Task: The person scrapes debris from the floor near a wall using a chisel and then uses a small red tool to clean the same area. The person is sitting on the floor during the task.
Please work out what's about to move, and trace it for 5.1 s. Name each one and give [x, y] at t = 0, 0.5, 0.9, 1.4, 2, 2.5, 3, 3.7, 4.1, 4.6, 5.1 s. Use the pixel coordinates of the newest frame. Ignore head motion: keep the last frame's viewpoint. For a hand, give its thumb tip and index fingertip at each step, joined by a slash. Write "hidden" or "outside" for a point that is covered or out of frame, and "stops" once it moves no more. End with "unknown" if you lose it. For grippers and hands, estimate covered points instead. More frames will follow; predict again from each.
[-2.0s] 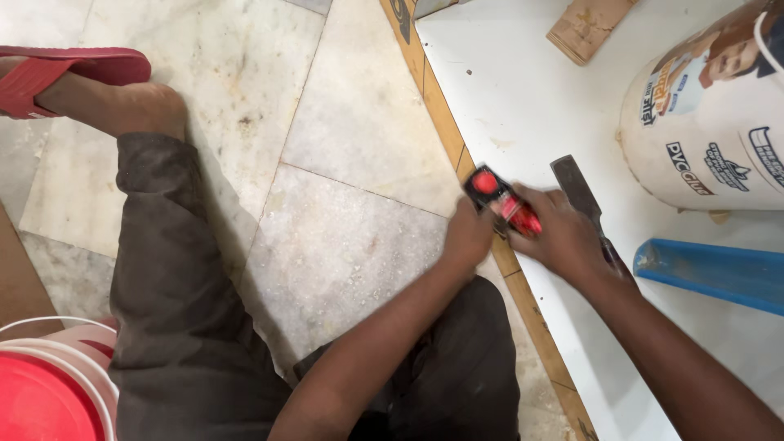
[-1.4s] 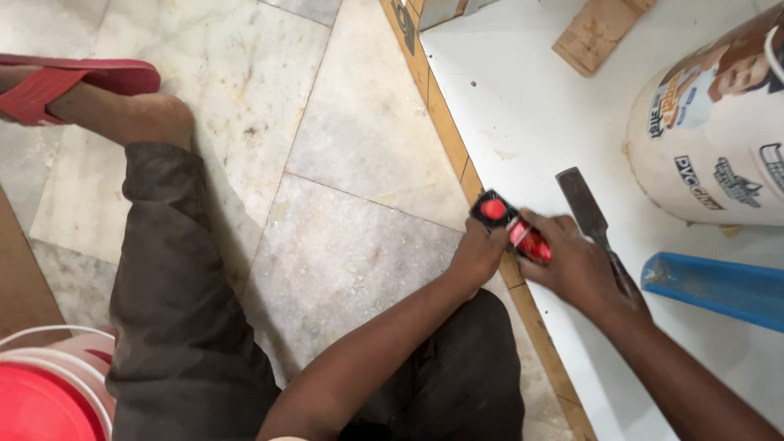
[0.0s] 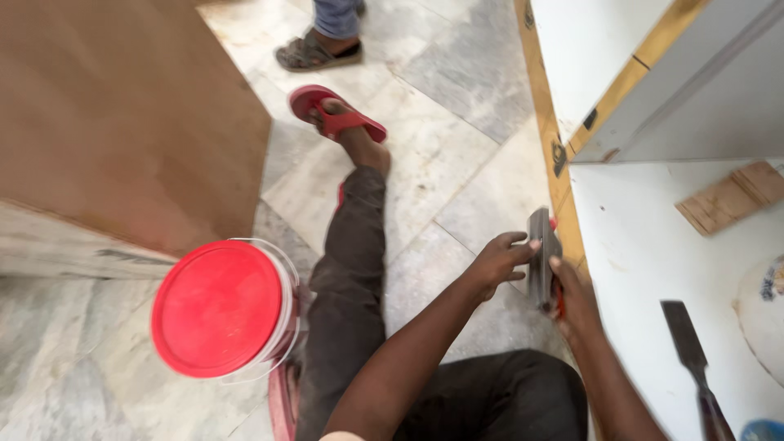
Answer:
small red and black hand plane: [543, 260] [456, 325] [413, 287] [395, 242] [585, 266] [564, 247] [561, 246] [522, 225] [514, 167] [513, 169] [500, 176]
left hand: [533, 243]/[520, 239] [439, 290]/[438, 285] [390, 266]/[397, 248] [383, 221]/[379, 208] [547, 226]/[519, 224] [528, 191]/[517, 209] [521, 172]/[515, 195] [518, 222]/[498, 218] [510, 169]/[487, 167] [517, 186]/[503, 176] [506, 194]/[487, 178]
right hand: [552, 261]/[541, 260] [453, 322]/[445, 320] [410, 290]/[404, 277] [395, 240]/[387, 233] [567, 282]/[599, 265] [547, 260]/[573, 244] [545, 253]/[567, 249] [520, 249]/[539, 214] [515, 189]/[527, 156] [517, 189]/[529, 158] [504, 200]/[513, 167]

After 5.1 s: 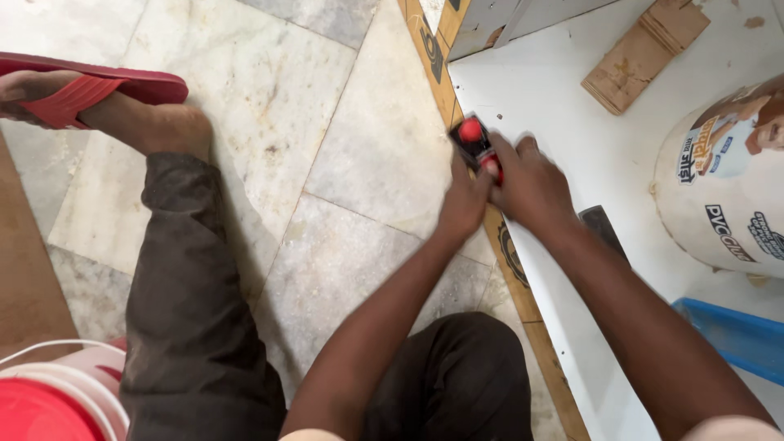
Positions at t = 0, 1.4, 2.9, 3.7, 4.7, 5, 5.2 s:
small red and black hand plane: [479, 148] [473, 135] [340, 225] [374, 254] outside [586, 421] outside
left hand: [490, 171]/[463, 148] [486, 150]/[473, 137] [346, 218]/[324, 212] [382, 267]/[354, 249] outside [589, 434]/[589, 432] outside
right hand: [489, 181]/[494, 136] [481, 174]/[488, 116] [576, 285]/[598, 259] [592, 380]/[618, 328] outside outside/[610, 411] outside

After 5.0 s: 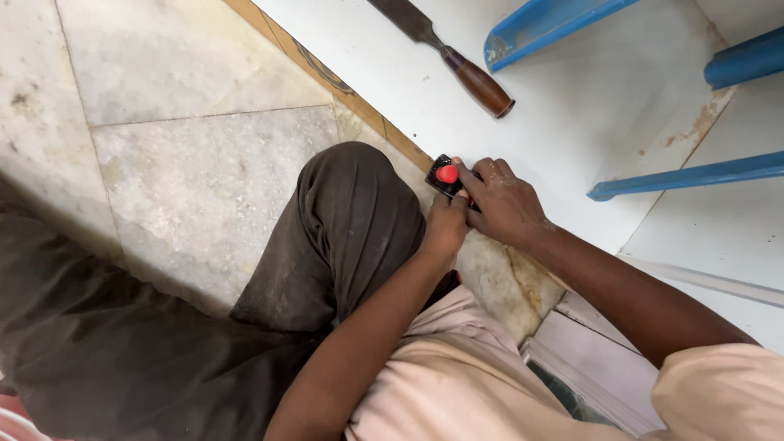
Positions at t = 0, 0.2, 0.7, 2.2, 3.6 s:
small red and black hand plane: [456, 185] [508, 222] [435, 168] [441, 182] [446, 185]
left hand: [466, 195]/[470, 196] [507, 241]/[504, 235] [438, 179]/[435, 187] [443, 188]/[437, 194] [451, 202]/[455, 202]
right hand: [472, 208]/[460, 160] [515, 249]/[508, 197] [446, 197]/[435, 150] [448, 205]/[438, 155] [457, 210]/[444, 155]

